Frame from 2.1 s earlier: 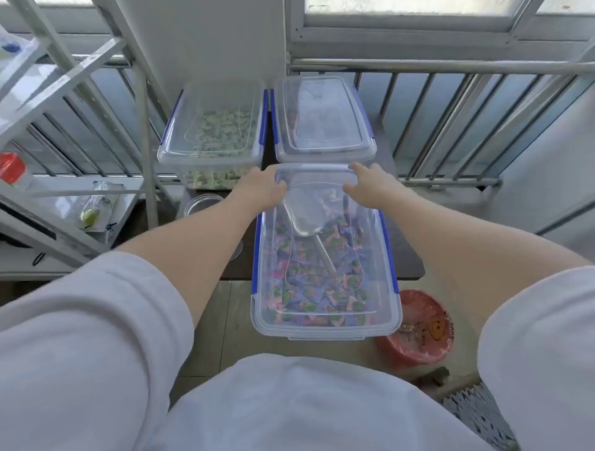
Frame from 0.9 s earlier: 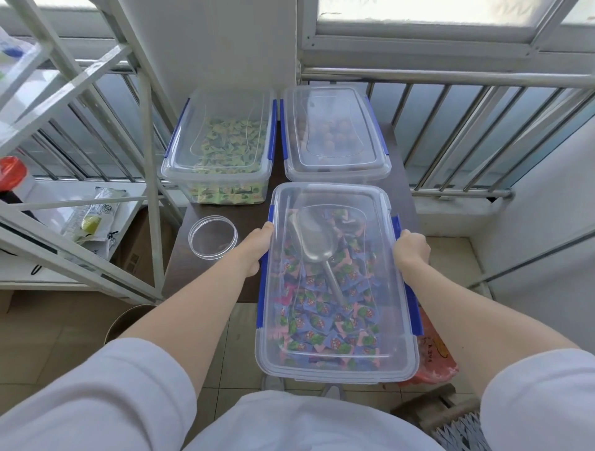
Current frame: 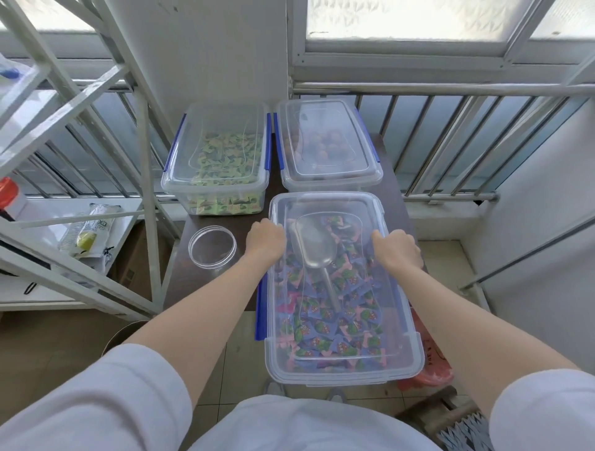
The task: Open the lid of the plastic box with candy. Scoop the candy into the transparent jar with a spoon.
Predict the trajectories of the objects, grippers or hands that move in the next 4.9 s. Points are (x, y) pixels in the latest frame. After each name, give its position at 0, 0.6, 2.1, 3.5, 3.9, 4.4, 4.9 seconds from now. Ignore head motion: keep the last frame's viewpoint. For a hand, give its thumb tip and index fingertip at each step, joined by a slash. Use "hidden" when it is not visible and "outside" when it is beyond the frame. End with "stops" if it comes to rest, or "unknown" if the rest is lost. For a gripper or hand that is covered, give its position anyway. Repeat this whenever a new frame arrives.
clear plastic box lid: (337, 283) (332, 249) (319, 151) stops
metal scoop: (317, 249) (317, 249) (317, 249) (342, 256) (330, 266) (316, 247) (319, 239)
transparent plastic jar: (215, 252) (215, 252) (235, 237) (253, 236) stops
left hand: (268, 230)/(269, 234) (274, 186)/(260, 197) (248, 249)/(227, 205) (267, 256)/(243, 214) (264, 256)/(242, 217) (264, 258)/(244, 218) (259, 264)/(246, 219)
right hand: (379, 232)/(386, 246) (383, 195)/(381, 216) (246, 204)/(250, 198) (366, 253)/(372, 257) (358, 268)/(365, 271) (335, 261)/(336, 266) (337, 255)/(343, 261)

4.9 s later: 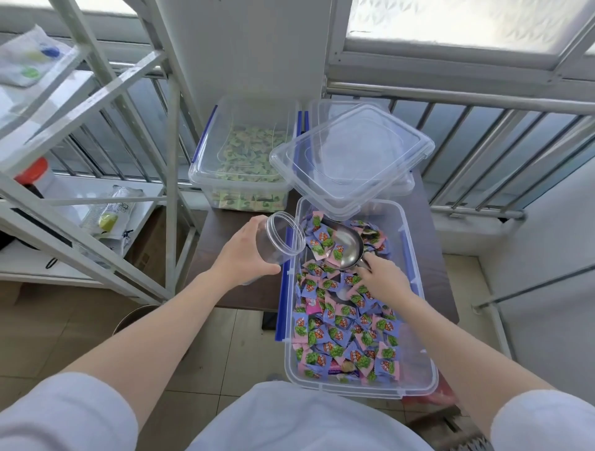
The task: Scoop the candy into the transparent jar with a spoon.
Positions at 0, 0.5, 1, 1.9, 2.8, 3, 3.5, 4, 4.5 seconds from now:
metal scoop: (342, 246) (357, 236) (318, 230) (374, 284) (334, 247) (335, 248) (334, 249) (355, 243) (324, 230)
left hand: (281, 267)/(271, 219) (276, 270)/(275, 219) (276, 268)/(277, 222) (280, 264)/(270, 219) (275, 259)/(270, 218) (280, 260)/(274, 220) (278, 268)/(269, 222) (276, 273)/(273, 223) (282, 270)/(285, 220)
right hand: (360, 265)/(365, 271) (387, 261)/(395, 267) (360, 218)/(367, 218) (402, 280)/(406, 286) (354, 261)/(356, 265) (355, 266)/(357, 271) (356, 266)/(363, 278) (384, 268)/(392, 278) (374, 225)/(384, 230)

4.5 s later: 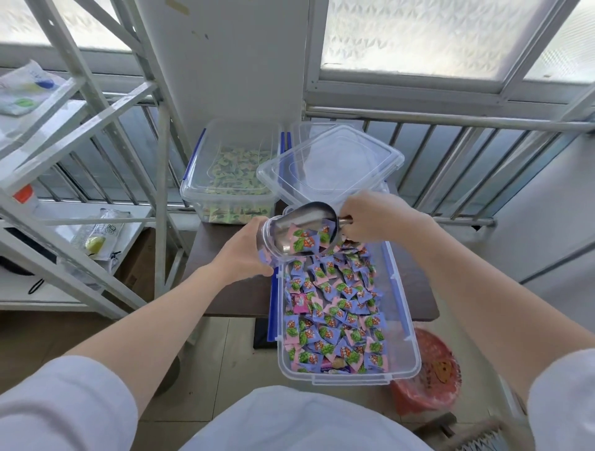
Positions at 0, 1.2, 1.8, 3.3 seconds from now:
metal scoop: (309, 229) (360, 284) (309, 254) (305, 229)
right hand: (353, 223)/(362, 226) (351, 278)/(378, 295) (327, 258)/(327, 264) (340, 218)/(348, 223)

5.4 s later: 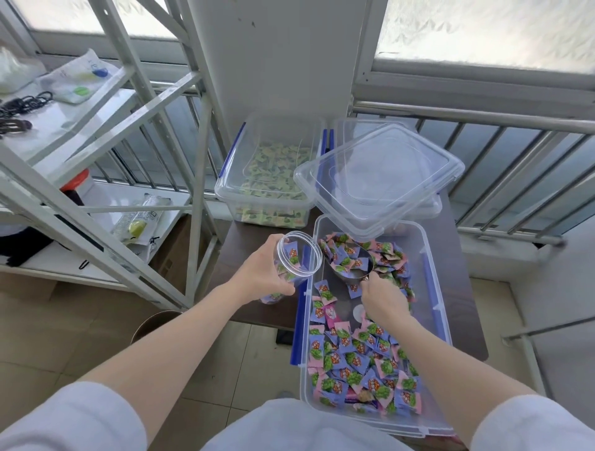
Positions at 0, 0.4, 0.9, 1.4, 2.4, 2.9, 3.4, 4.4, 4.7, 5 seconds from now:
metal scoop: (351, 264) (366, 279) (375, 259) (336, 254) (344, 242) (385, 285) (389, 308) (353, 262) (356, 270) (371, 275)
left hand: (295, 289)/(293, 242) (293, 294)/(292, 246) (296, 295)/(297, 245) (293, 301)/(296, 249) (295, 293)/(288, 244) (297, 294)/(288, 246) (297, 291)/(287, 243) (294, 284)/(286, 237) (292, 291)/(285, 242) (290, 294)/(287, 245)
right hand: (368, 283)/(368, 282) (388, 297)/(392, 306) (408, 273)/(421, 287) (379, 244)/(389, 249) (393, 239)/(408, 249) (417, 285)/(424, 293) (416, 310)/(415, 320) (379, 279)/(375, 282) (378, 287)/(384, 297) (393, 301)/(402, 312)

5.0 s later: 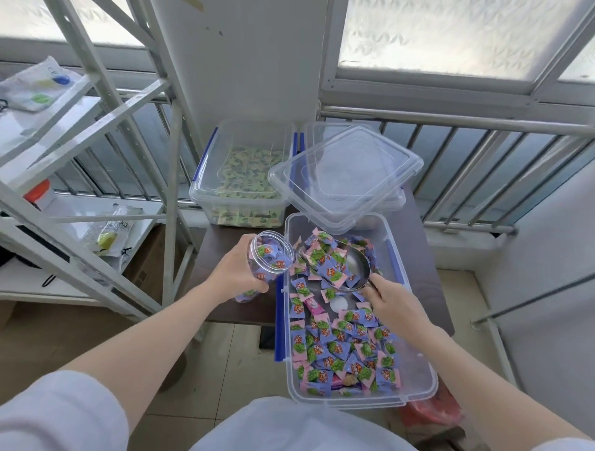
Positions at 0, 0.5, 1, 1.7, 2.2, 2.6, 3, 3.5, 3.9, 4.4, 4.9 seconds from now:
metal scoop: (345, 264) (325, 241) (318, 235) (331, 230) (337, 225) (317, 227) (312, 225) (321, 232) (335, 239) (349, 237) (346, 227)
transparent plastic jar: (266, 261) (271, 261) (263, 263) (260, 256) (257, 251) (267, 249) (265, 256) (259, 257) (259, 258) (272, 247) (263, 253)
left hand: (270, 288)/(264, 241) (272, 285)/(273, 236) (268, 288)/(267, 241) (269, 278)/(264, 233) (271, 272)/(257, 229) (276, 274)/(267, 231) (267, 283)/(265, 239) (265, 283)/(260, 240) (267, 279)/(263, 237) (276, 270)/(272, 227) (271, 272)/(257, 233)
right hand: (367, 286)/(375, 296) (361, 242)/(372, 250) (355, 226)/(367, 233) (366, 225)/(382, 228) (370, 231)/(378, 236) (354, 227)/(373, 232) (352, 213)/(360, 215) (355, 228)/(379, 231) (368, 245)/(384, 254) (381, 248)/(399, 257) (377, 239)/(395, 250)

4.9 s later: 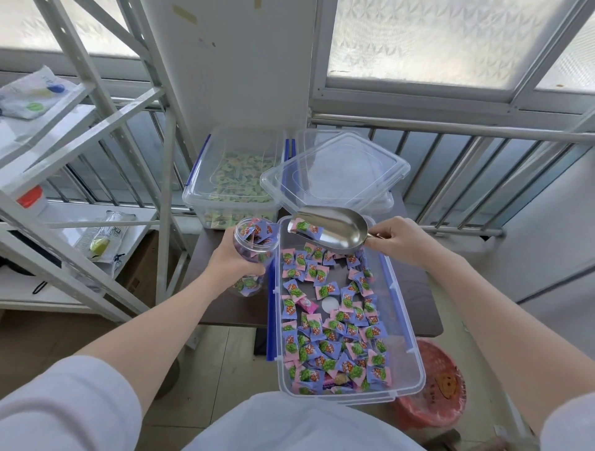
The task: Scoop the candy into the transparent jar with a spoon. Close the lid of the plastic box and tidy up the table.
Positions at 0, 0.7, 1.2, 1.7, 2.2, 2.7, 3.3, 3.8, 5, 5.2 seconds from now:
clear plastic box lid: (336, 179) (336, 179) (336, 179) (336, 179) (336, 179) (337, 179) (350, 187) (349, 250) (336, 302) (338, 301)
metal scoop: (335, 228) (331, 235) (333, 261) (318, 264) (326, 262) stops
transparent plastic jar: (253, 251) (247, 260) (245, 263) (259, 269) stops
left hand: (263, 273)/(249, 235) (258, 283)/(240, 250) (241, 288)/(232, 250) (221, 240)/(229, 224) (271, 224)/(276, 208) (275, 228)/(279, 213) (258, 194)/(261, 188) (309, 231)/(302, 224) (293, 273)/(273, 272) (296, 272)/(273, 266)
right hand: (364, 239)/(382, 249) (363, 247)/(371, 257) (364, 272)/(375, 285) (345, 283)/(343, 288) (356, 257)/(348, 246) (341, 209)/(335, 224) (386, 215)/(386, 215) (401, 235)/(406, 234) (372, 270)/(395, 269) (372, 271)/(388, 273)

